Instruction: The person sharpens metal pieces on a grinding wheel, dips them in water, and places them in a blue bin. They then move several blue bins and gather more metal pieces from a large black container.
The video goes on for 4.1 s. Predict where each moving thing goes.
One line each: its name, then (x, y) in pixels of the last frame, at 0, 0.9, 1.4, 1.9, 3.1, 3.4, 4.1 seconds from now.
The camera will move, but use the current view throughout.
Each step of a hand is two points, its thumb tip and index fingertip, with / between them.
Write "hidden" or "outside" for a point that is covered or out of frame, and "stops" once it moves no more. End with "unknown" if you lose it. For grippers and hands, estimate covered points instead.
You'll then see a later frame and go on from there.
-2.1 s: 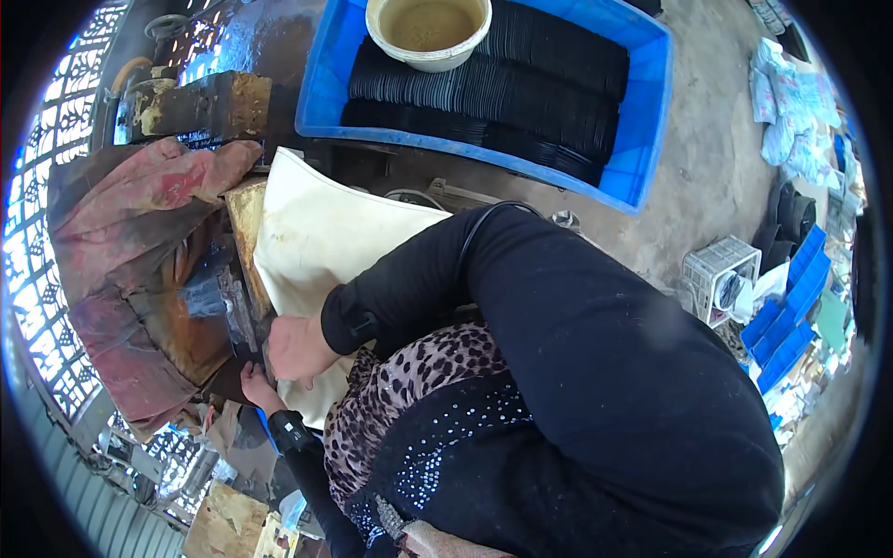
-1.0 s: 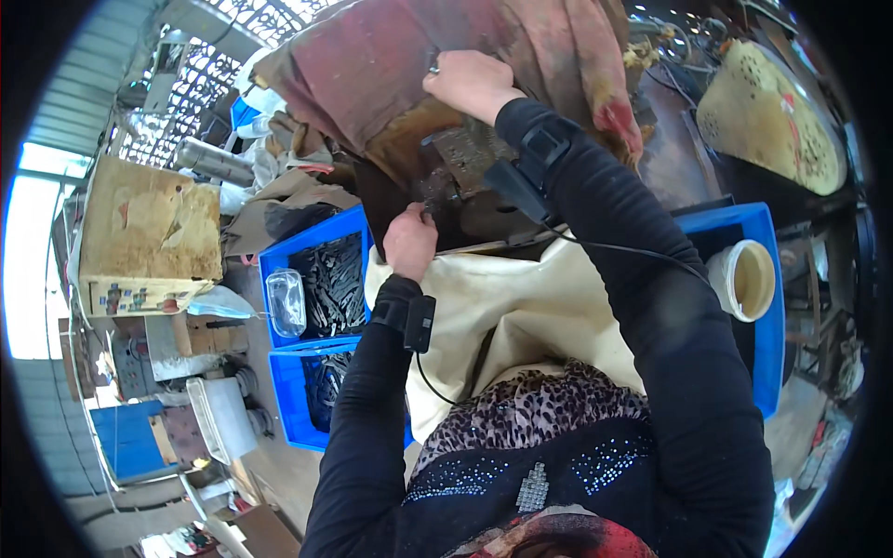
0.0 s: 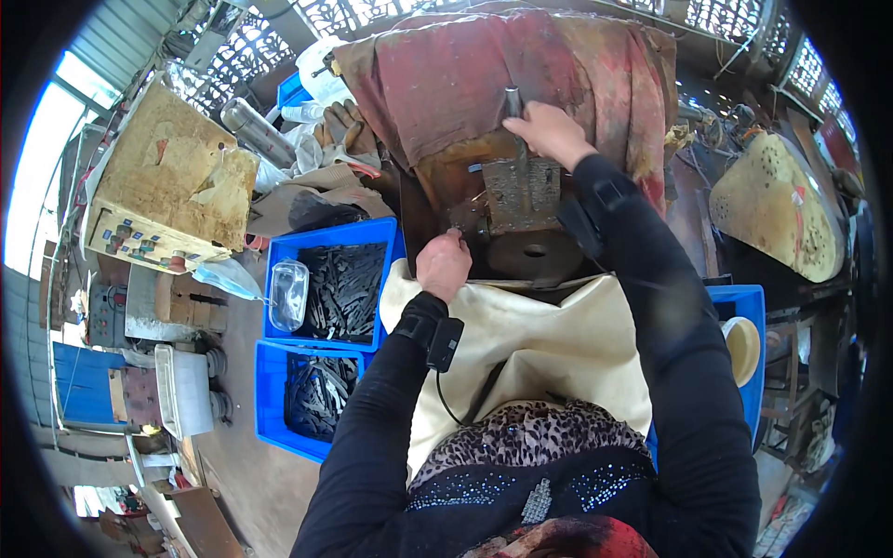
left hand: (462, 242)/(457, 239) (460, 241)/(456, 238) (459, 240)/(456, 238) (428, 239)/(429, 228) (370, 401)/(360, 402) stops
right hand: (511, 125)/(531, 134) (598, 225)/(606, 228) (598, 225)/(605, 228) (599, 221)/(605, 224) (603, 208)/(609, 210) (610, 200)/(615, 199) (610, 199)/(616, 198)

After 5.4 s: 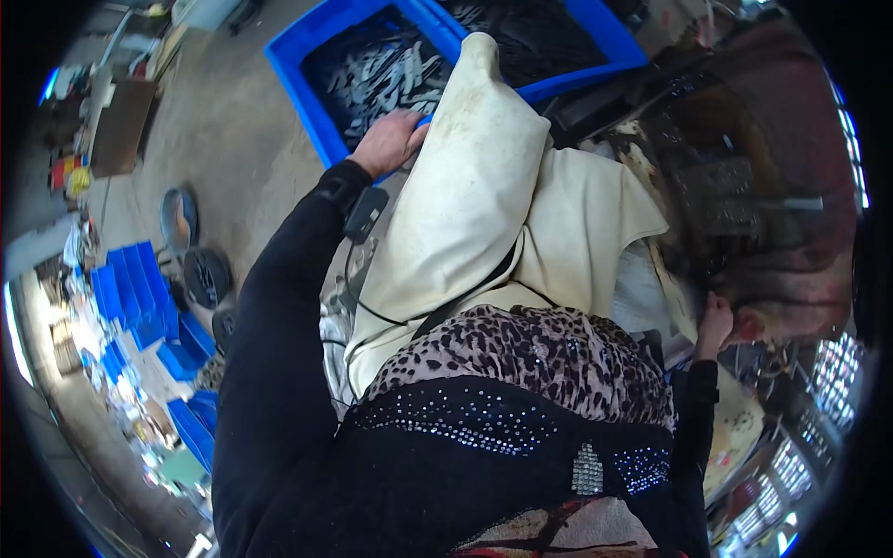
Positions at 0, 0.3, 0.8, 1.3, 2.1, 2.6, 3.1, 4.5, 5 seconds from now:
blue bin of loose metal pieces: (374, 75) (374, 75) (374, 75) (374, 75) (374, 75) (380, 70) (376, 70) (369, 56) (378, 68)
left hand: (429, 129)/(421, 124) (370, 122)/(367, 106) (311, 124)/(305, 116) (308, 92)/(301, 101) (331, 129)/(316, 114) (333, 112)/(312, 107) (327, 130)/(309, 112) (308, 26)/(302, 16) (324, 36)/(319, 34)
right hand: (711, 293)/(709, 298) (711, 288)/(708, 293) (707, 282)/(705, 289) (703, 279)/(701, 290) (700, 281)/(699, 289) (672, 236)/(682, 240) (661, 223)/(678, 231) (659, 200)/(687, 219) (535, 86)/(568, 83)

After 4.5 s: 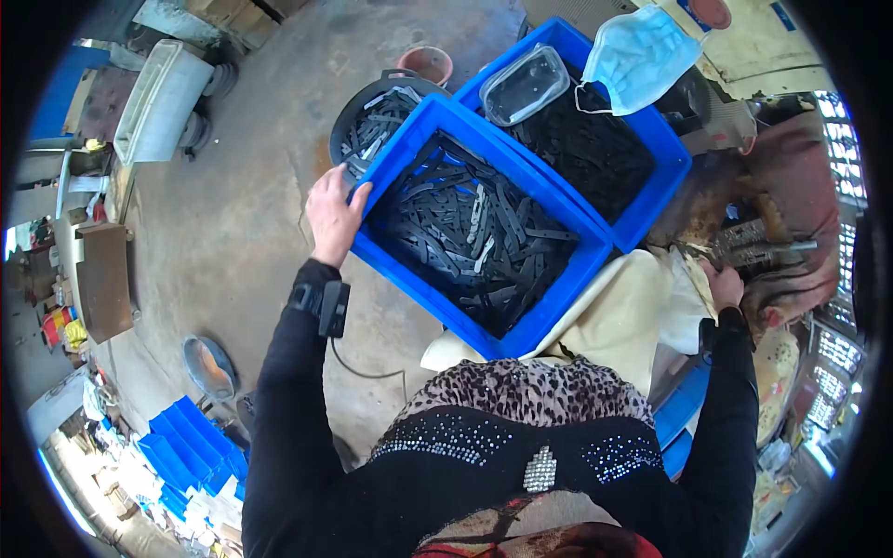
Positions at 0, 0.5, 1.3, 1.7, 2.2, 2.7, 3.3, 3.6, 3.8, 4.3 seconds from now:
left hand: (362, 185)/(345, 170) (377, 187)/(363, 182) (374, 194)/(364, 189) (367, 194)/(360, 187) (368, 186)/(359, 181) (371, 180)/(357, 170) (384, 182)/(370, 171) (388, 192)/(375, 180) (387, 199)/(375, 185) (388, 199)/(384, 187)
right hand: (703, 264)/(721, 265) (627, 225)/(648, 212) (586, 235)/(603, 222) (591, 234)/(605, 214) (586, 221)/(604, 203) (588, 218)/(603, 207) (515, 337)/(544, 342) (492, 357)/(504, 357) (528, 355)/(531, 362) (537, 356)/(539, 358)

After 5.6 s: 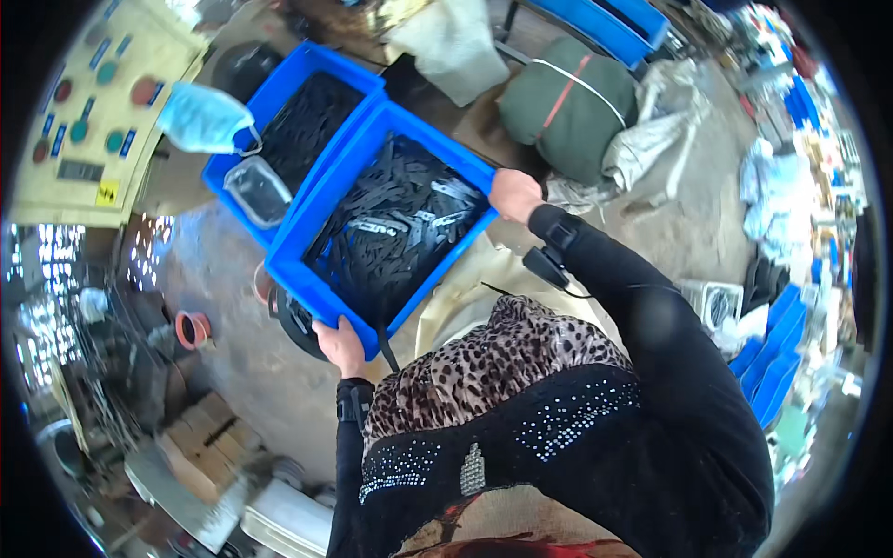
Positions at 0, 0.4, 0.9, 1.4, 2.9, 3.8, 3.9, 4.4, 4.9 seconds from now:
blue bin of loose metal pieces: (385, 226) (361, 229) (387, 238) stops
left hand: (340, 316)/(328, 319) (320, 311)/(304, 320) (540, 250)/(530, 232) (685, 168)/(688, 153) (682, 327)/(673, 332) (689, 310)/(686, 312) (689, 307)/(685, 310) (668, 297)/(663, 299) (617, 346)/(613, 344)
right hand: (498, 197)/(502, 200) (541, 247)/(546, 241) (663, 322)/(660, 317) (701, 318)/(697, 316) outside outside outside outside outside

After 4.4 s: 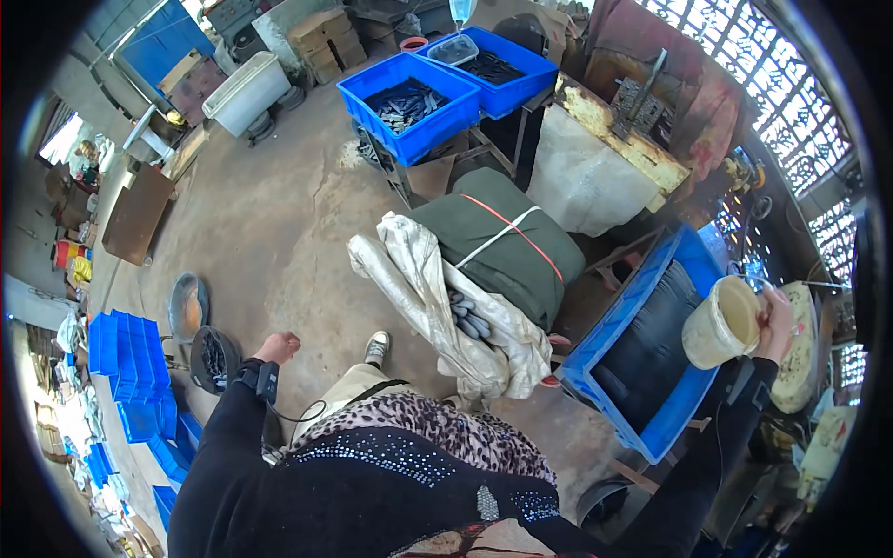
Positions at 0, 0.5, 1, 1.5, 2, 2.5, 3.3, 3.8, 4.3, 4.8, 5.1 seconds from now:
blue bin of stacked metal blades: (649, 346) (649, 346) (649, 346) (649, 346) (649, 346) (649, 346) (649, 346) (649, 346) (651, 349) (641, 345) (647, 327)
small white plastic bucket: (721, 322) (641, 158) (411, 63) (405, 98) (399, 101) (419, 88) stops
left hand: (296, 343)/(297, 345) (282, 302)/(286, 304) (249, 332)/(252, 334) (263, 383)/(266, 385) (256, 324)/(258, 327) (307, 236)/(312, 237) (549, 421)/(550, 418) (602, 406)/(581, 419) (604, 420)/(584, 419) (607, 416)/(588, 425) (610, 391)/(593, 396)
right hand: (768, 285)/(766, 286) (715, 77)/(708, 80) (430, 7)/(431, 9) (407, 57)/(407, 60) (405, 80)/(412, 82) (458, 232)/(462, 234) (615, 489)/(610, 480) (721, 413)/(716, 408) (719, 268)/(726, 256) (692, 256)/(695, 251) (694, 250)/(688, 245)

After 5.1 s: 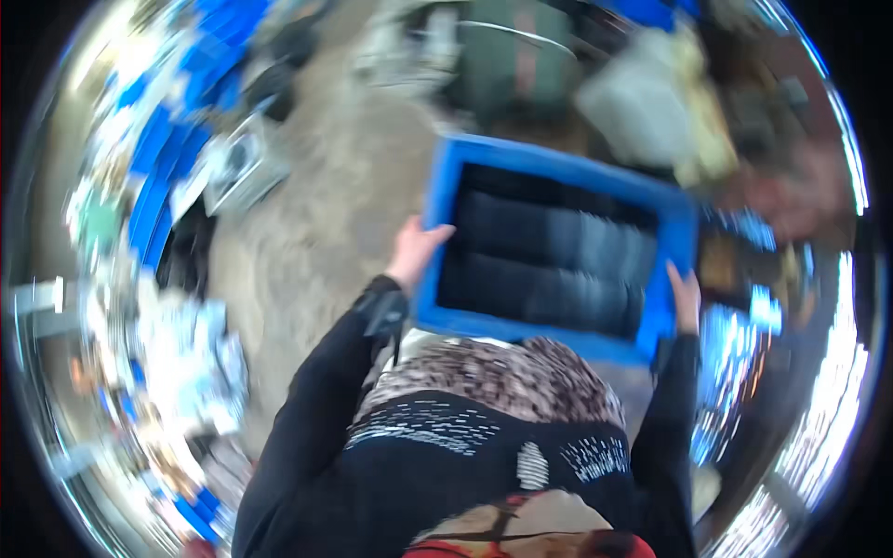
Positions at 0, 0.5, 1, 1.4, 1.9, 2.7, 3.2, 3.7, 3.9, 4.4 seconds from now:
blue bin of stacked metal blades: (553, 251) (588, 237) (550, 232) (397, 224) (278, 226) (202, 273) (200, 281) (217, 266) (226, 265) (241, 258)
left hand: (448, 227)/(437, 224) (491, 216)/(481, 206) (433, 232)/(427, 217) (309, 264)/(309, 254) (239, 289)/(240, 286) (193, 329)/(194, 330) (188, 335)/(189, 335) (206, 313)/(207, 313) (214, 310)/(215, 310) (229, 298)/(229, 298)
right hand: (674, 267)/(675, 265) (703, 268)/(706, 261) (691, 288)/(698, 272) (556, 222)/(573, 199) (332, 132)/(339, 129) (202, 210)/(207, 204) (208, 224)/(212, 219) (220, 210)/(225, 206) (232, 213)/(237, 209) (248, 212)/(251, 208)

